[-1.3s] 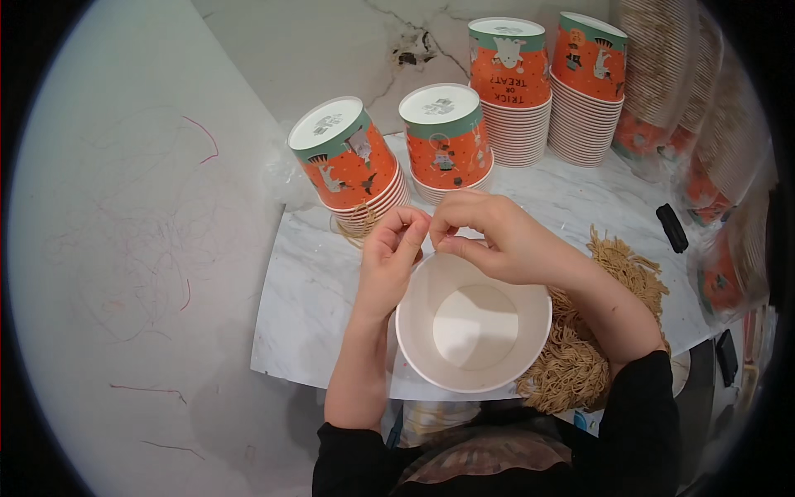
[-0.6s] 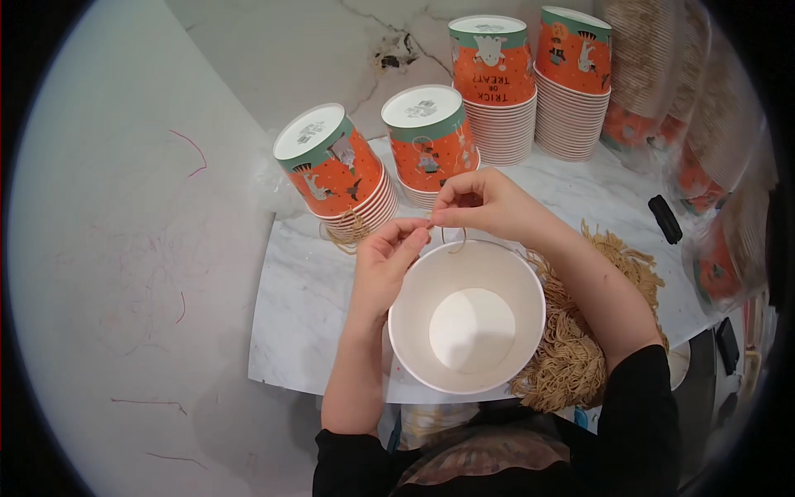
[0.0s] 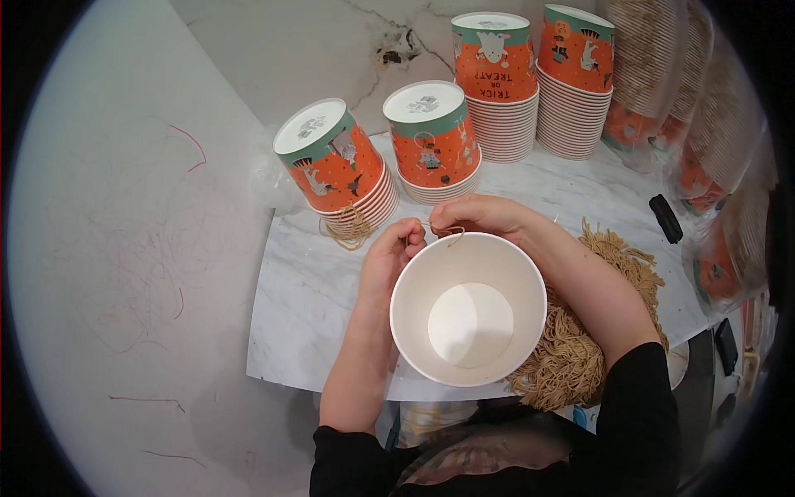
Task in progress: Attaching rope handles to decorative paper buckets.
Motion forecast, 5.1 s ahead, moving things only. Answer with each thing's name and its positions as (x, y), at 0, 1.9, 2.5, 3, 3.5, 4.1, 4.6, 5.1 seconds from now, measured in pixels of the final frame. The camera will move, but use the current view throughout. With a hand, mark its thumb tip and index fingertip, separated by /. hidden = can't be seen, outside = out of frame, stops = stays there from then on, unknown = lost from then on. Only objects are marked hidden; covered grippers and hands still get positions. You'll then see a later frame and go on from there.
orange Halloween paper bucket: (468, 311) (452, 306) (450, 317) (454, 306) (460, 301) (466, 300) (484, 278) (484, 278)
tan twine strand: (426, 225) (405, 232) (406, 240) (405, 231) (404, 215) (447, 196) (457, 185) (450, 235)
left hand: (409, 221)/(412, 231) (354, 220)/(360, 229) (353, 221)/(357, 231) (359, 224)/(365, 232) (380, 215)/(384, 212) (427, 195)/(427, 192) (390, 224)/(407, 208) (413, 256)/(416, 245)
right hand: (435, 220)/(436, 225) (430, 233)/(423, 240) (435, 246)/(430, 249) (446, 209)/(439, 221) (440, 193)/(428, 198) (461, 183)/(450, 169) (487, 158)/(469, 147) (480, 226)/(483, 221)

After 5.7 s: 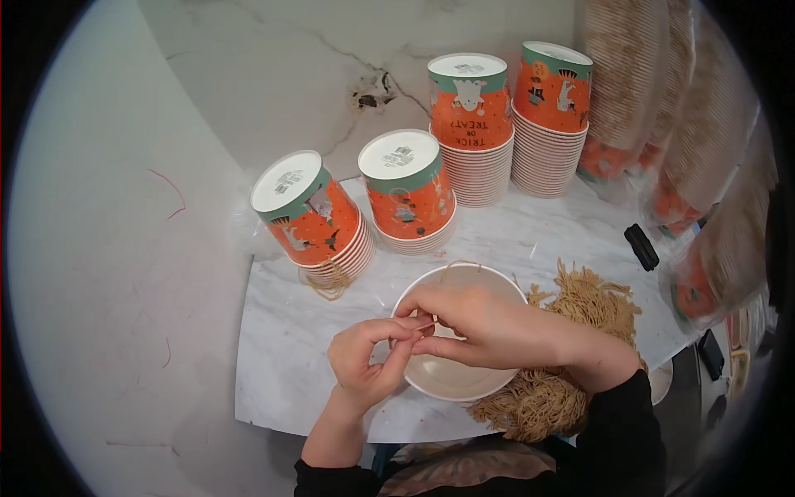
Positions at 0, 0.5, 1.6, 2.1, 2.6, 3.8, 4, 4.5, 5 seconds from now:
orange Halloween paper bucket: (461, 332) (461, 332) (432, 308) (438, 308) (441, 323) (445, 316) (446, 317) (453, 324) (457, 328)
tan twine strand: (422, 326) (421, 326) (430, 314) (430, 292) (425, 305) (437, 288) (435, 286) (432, 287) (430, 298)
left hand: (412, 335)/(405, 329) (409, 325)/(403, 320) (408, 314)/(408, 295) (412, 317)/(418, 281) (420, 312)/(427, 297) (412, 316)/(424, 270) (409, 315)/(429, 274) (412, 304)/(437, 280) (424, 304)/(445, 291)
right hand: (424, 349)/(415, 323) (438, 329)/(435, 320) (456, 319)/(444, 310) (446, 298)/(438, 287) (436, 308)/(430, 297) (449, 292)/(440, 280) (448, 292)/(441, 281) (451, 290)/(440, 281) (454, 303)/(442, 291)

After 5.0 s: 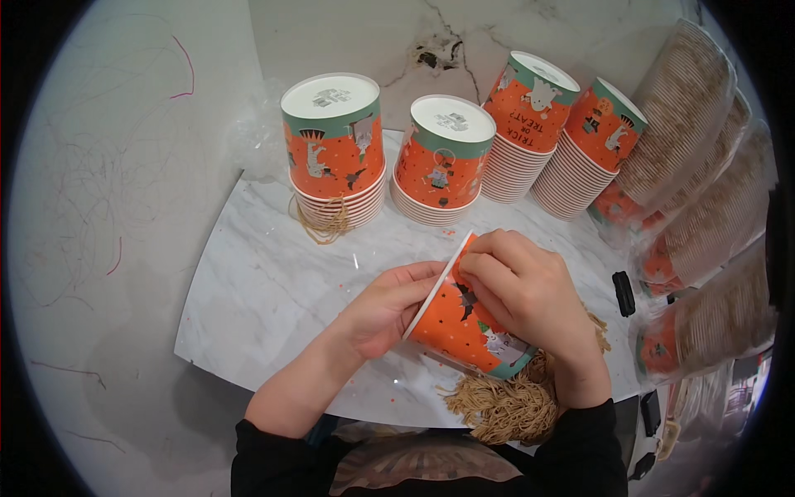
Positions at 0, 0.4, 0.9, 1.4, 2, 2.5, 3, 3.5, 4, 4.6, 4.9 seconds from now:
orange Halloween paper bucket: (468, 311) (461, 319) (462, 313) (454, 320) (467, 327) (480, 350) (476, 362) (477, 359) (474, 357) (470, 348) (467, 352)
tan twine strand: (460, 271) (455, 280) (466, 275) (451, 292) (474, 282) (485, 279) (451, 282) (455, 283) (459, 268) (446, 264) (444, 274)
left hand: (439, 276)/(461, 270) (442, 285)/(457, 282) (431, 286)/(440, 283) (428, 287)/(431, 287) (451, 292)/(450, 254) (473, 287)/(466, 274) (434, 292)/(431, 284) (437, 297)/(435, 287) (439, 294)/(443, 271) (425, 277)/(429, 267) (432, 285)/(433, 273)
right hand: (481, 283)/(478, 267) (477, 285)/(472, 275) (498, 278)/(491, 258) (463, 313)/(470, 281) (493, 308)/(487, 292) (509, 312)/(499, 301) (481, 297)/(472, 287) (479, 275)/(471, 273) (476, 267)/(470, 255) (461, 264)/(454, 251) (455, 279)/(450, 260)

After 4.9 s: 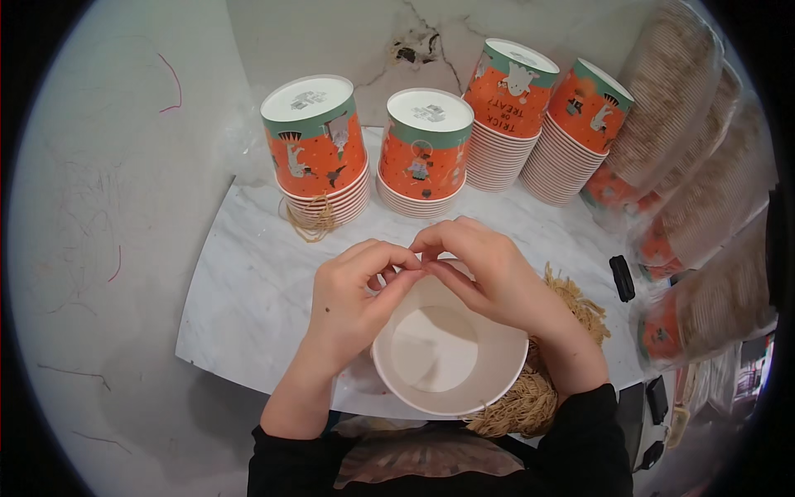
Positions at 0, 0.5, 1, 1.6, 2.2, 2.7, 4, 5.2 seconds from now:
orange Halloween paper bucket: (450, 340) (449, 350) (452, 361) (445, 352) stops
tan twine strand: (422, 263) (423, 271) (425, 283) (426, 271) (419, 265) (420, 269) (426, 266) (426, 266)
left hand: (412, 275)/(412, 263) (416, 278)/(420, 265) (418, 290)/(419, 283) (419, 270)/(419, 265) (413, 270)/(414, 263) (412, 272)/(413, 264) (417, 268)/(416, 257) (414, 273)/(415, 269)
right hand: (434, 268)/(427, 249) (441, 279)/(436, 260) (440, 292)/(443, 275) (434, 287)/(446, 279) (433, 284)/(441, 274) (438, 277)/(443, 267) (436, 268)/(443, 258) (437, 266)/(433, 261)

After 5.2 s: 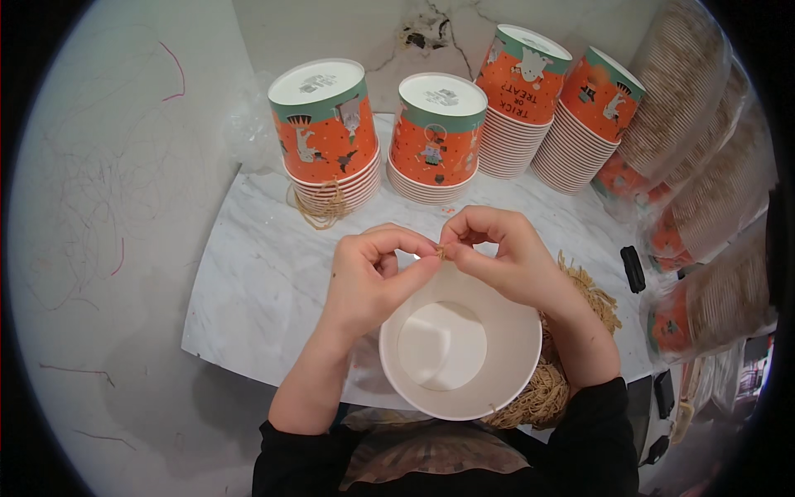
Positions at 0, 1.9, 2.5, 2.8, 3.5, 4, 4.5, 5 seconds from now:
left hand: (428, 260)/(429, 255) (425, 251)/(425, 250) (423, 244)/(421, 241) (425, 249)/(425, 242) (415, 253)/(416, 245) (413, 236)/(414, 237) (421, 236)/(422, 233) (415, 245)/(411, 241)

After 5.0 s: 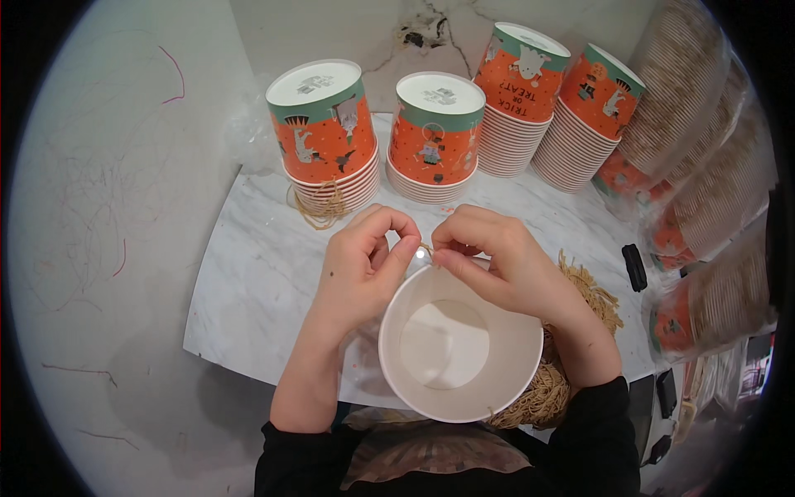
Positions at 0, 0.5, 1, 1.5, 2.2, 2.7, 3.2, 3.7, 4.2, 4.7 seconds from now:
orange Halloween paper bucket: (461, 340) (465, 346) (466, 353) (465, 349) (463, 352) (457, 353) (448, 364) (449, 358) (442, 337) (440, 309)
tan twine strand: (427, 247) (428, 251) (440, 255) (443, 257) (425, 265) (384, 264) (386, 265) (381, 264) (410, 241) (406, 229)
left hand: (412, 244)/(408, 240) (416, 241)/(413, 239) (428, 240)/(430, 238) (436, 248)/(425, 224) (424, 255)/(393, 244) (386, 235)/(366, 237) (390, 236)/(367, 241) (383, 235)/(363, 237) (401, 228)/(392, 227) (401, 224)/(395, 224)
right hand: (446, 258)/(447, 252) (447, 263)/(444, 256) (441, 247)/(446, 257) (441, 245)/(444, 249) (439, 260)/(437, 266) (438, 263)/(432, 266) (434, 276)/(428, 278) (441, 271)/(433, 274) (514, 307)/(486, 309) (521, 303)/(503, 298)

